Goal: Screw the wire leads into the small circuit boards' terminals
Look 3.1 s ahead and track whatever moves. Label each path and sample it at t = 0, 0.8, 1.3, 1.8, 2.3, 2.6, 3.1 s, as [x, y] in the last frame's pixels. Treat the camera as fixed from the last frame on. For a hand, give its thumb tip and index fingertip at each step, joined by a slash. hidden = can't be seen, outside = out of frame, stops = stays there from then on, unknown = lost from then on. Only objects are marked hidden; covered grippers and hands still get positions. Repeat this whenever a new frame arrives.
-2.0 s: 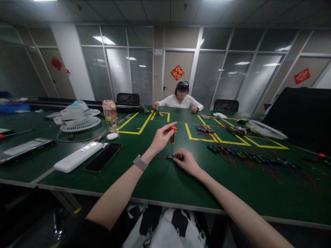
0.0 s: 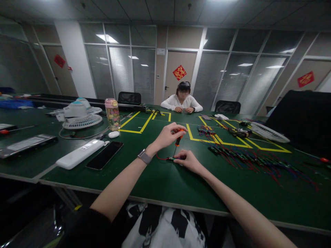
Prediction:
left hand: [185, 133]/[187, 132] [176, 129]/[180, 123] [179, 132]/[181, 125] stops

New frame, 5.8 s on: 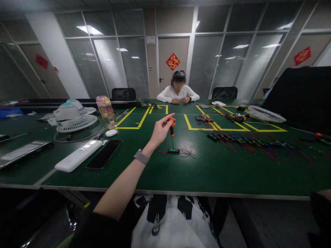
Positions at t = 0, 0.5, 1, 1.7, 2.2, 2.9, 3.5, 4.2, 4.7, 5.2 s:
left hand: [172, 120]/[175, 114] [174, 122]/[179, 116] [176, 125]/[183, 117] [176, 124]/[181, 119] [175, 123]/[177, 117] stops

